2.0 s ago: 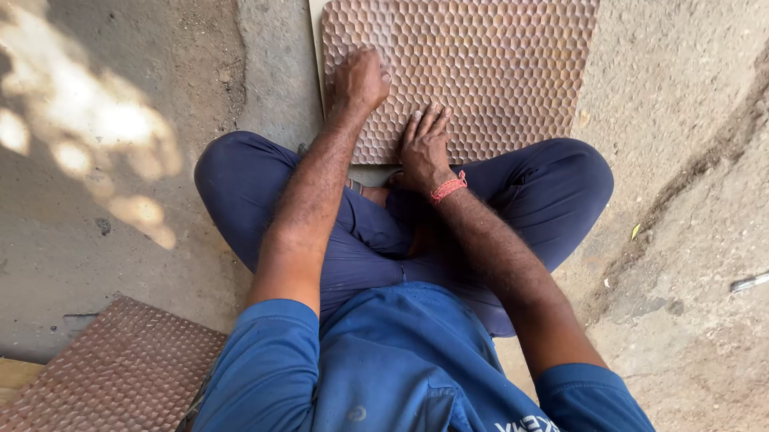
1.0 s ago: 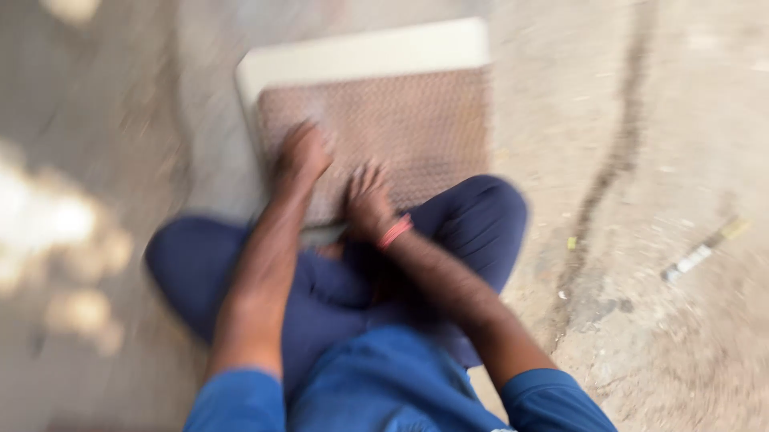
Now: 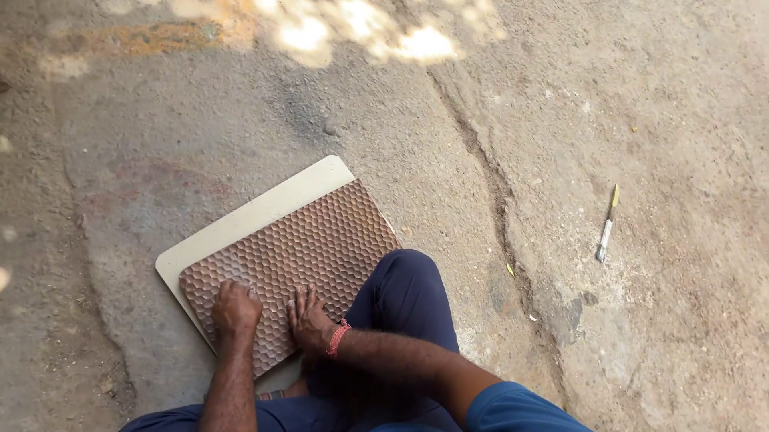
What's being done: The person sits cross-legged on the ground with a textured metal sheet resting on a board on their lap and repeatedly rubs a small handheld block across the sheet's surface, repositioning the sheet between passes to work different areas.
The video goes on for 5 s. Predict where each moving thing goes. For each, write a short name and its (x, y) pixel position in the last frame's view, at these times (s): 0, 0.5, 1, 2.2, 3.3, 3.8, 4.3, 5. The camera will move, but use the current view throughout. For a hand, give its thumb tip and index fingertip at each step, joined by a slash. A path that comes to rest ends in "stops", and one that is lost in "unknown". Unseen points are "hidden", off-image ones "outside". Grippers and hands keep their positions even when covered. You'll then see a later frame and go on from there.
brown honeycomb-textured sheet: (294, 269) (294, 269) (294, 269) (294, 269) (294, 269) (299, 266) (302, 250) (305, 243)
left hand: (253, 297)/(243, 290) (253, 297)/(244, 292) (251, 293)/(243, 289) (252, 285)/(242, 282) (258, 285)/(249, 282) (241, 281)/(230, 274) (251, 273)/(243, 273) (268, 275)/(257, 269)
right hand: (298, 332)/(291, 299) (295, 329)/(290, 299) (294, 330)/(288, 297) (295, 328)/(291, 292) (299, 331)/(295, 292) (306, 315)/(298, 294) (318, 323)/(305, 280) (315, 334)/(303, 277)

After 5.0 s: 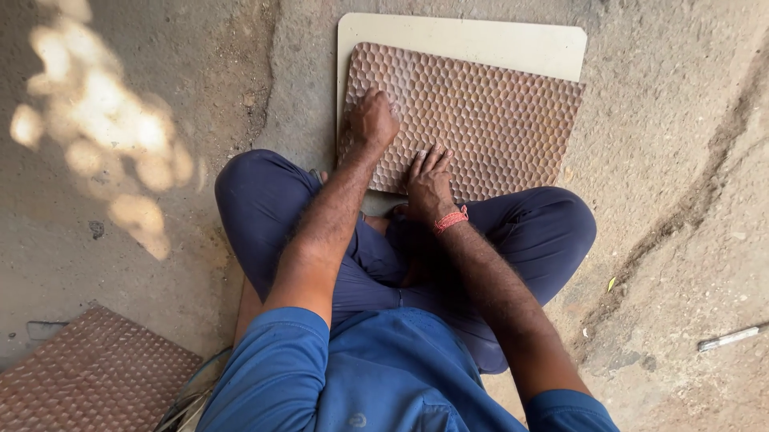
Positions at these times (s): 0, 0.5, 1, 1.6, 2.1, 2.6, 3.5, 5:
left hand: (388, 118)/(382, 105) (384, 113)/(385, 106) (387, 114)/(387, 107) (394, 114)/(391, 103) (394, 113)/(393, 103) (389, 115)/(390, 106) (392, 103)/(395, 96) (404, 138)/(401, 143)
right hand: (397, 207)/(424, 150) (399, 207)/(423, 151) (399, 209)/(426, 150) (399, 208)/(428, 149) (400, 209)/(429, 150) (398, 210)/(427, 151) (405, 211)/(431, 152) (409, 158)/(414, 145)

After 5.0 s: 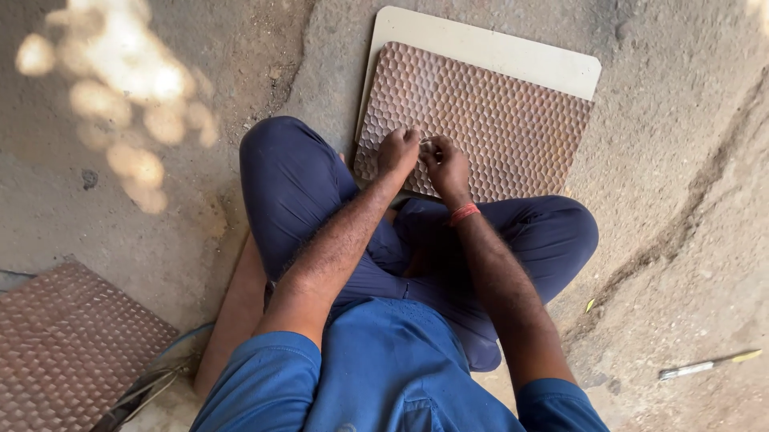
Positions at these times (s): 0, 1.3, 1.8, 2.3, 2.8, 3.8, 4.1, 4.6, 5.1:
small folded sandpaper piece: (424, 144) (411, 117) (410, 115) (412, 105) (417, 106) (416, 117) (413, 113) (417, 110) (417, 103)
left hand: (418, 133)/(413, 139) (405, 186)/(409, 150) (407, 177)/(410, 146) (410, 178)/(411, 147) (408, 188)/(411, 150) (407, 176)/(413, 146) (411, 173)/(415, 141) (410, 178)/(415, 146) (411, 180)/(414, 146)
right hand: (423, 151)/(430, 140) (412, 122)/(412, 119) (408, 116)/(411, 114) (411, 107)/(415, 106) (415, 106)/(420, 108) (413, 117)/(416, 118) (411, 112)/(417, 111) stops

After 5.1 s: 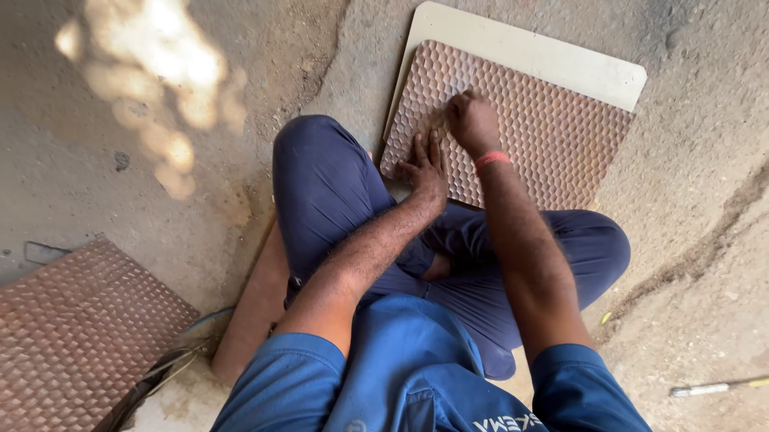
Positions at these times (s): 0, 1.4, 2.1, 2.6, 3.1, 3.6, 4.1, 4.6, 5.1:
brown honeycomb-textured sheet: (506, 131) (529, 133) (520, 123) stops
small folded sandpaper piece: (451, 106) (482, 140) (446, 117) (449, 116) (457, 110) (451, 118) (453, 116) (454, 111) (451, 123)
left hand: (437, 183)/(443, 148) (449, 152)/(421, 106) (420, 153)/(420, 114) (423, 153)/(426, 120) (425, 153)/(433, 118) (420, 151)/(433, 111) (414, 149)/(431, 102) (416, 156)/(427, 106) (420, 150)/(428, 112)
right hand: (448, 110)/(451, 109) (475, 145)/(478, 140) (447, 122)/(452, 115) (448, 120)/(453, 119) (455, 112)/(459, 109) (451, 119)/(456, 115) (452, 117)/(456, 111) (454, 115)/(460, 106) (449, 129)/(450, 133)

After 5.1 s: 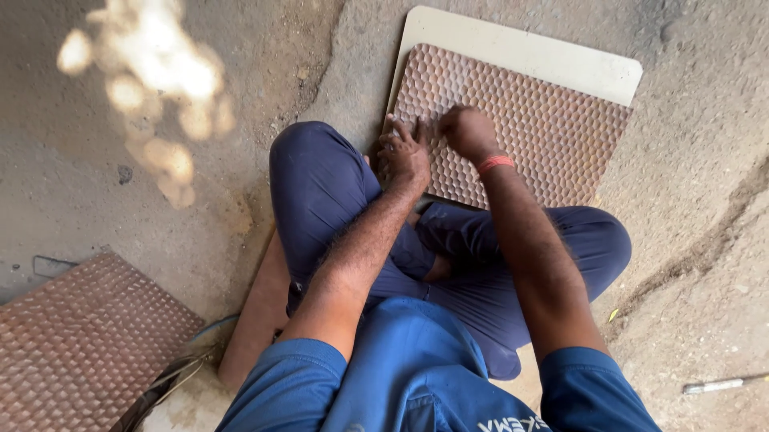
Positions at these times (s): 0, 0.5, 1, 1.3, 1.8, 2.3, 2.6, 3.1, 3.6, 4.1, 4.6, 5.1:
small folded sandpaper piece: (442, 122) (441, 117) (441, 113) (447, 104) (448, 104) (440, 117) (439, 111) (442, 103) (442, 105) (445, 102) (440, 111) (462, 122)
right hand: (440, 129)/(442, 133) (443, 115)/(445, 116) (440, 110)/(446, 111) (443, 110)/(446, 108) (449, 111)/(447, 112) (445, 120)/(441, 118) (439, 114)/(439, 113) (439, 105)/(444, 105) (438, 110)/(445, 110) (444, 107)/(447, 107) (439, 118)/(439, 116) (453, 126)/(461, 122)

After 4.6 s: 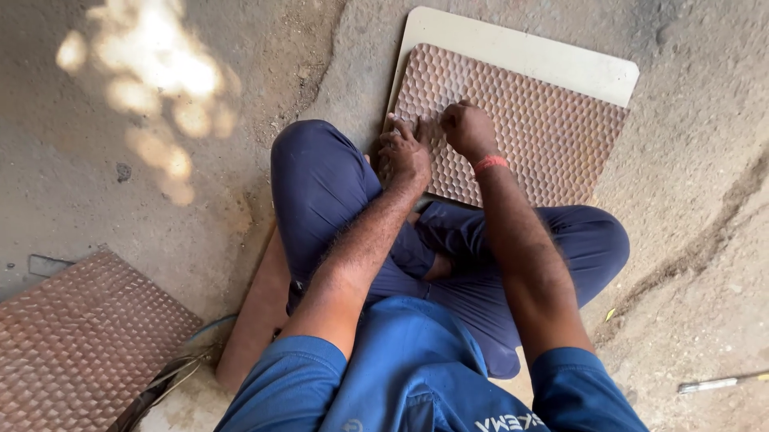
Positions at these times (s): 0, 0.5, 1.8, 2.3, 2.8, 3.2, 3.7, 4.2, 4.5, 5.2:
small folded sandpaper piece: (445, 119) (467, 129) (460, 150) (450, 146) (446, 147) (458, 158) (466, 162) (427, 160) (439, 168) (439, 169)
left hand: (411, 152)/(419, 117) (415, 143)/(421, 108) (459, 155)/(451, 138) (449, 145)/(446, 135) (452, 147)/(443, 139) (452, 165)/(450, 146) (447, 160)/(442, 155) (422, 156)/(419, 146) (428, 155)/(420, 152) (429, 146)/(420, 140)
right hand: (443, 125)/(444, 124) (458, 134)/(465, 130) (465, 165)/(481, 148) (456, 163)/(461, 162) (453, 162)/(463, 159) (467, 161)/(469, 156) (489, 163)/(483, 162) (445, 170)/(453, 180) (451, 187)/(459, 193) (441, 196)/(456, 190)

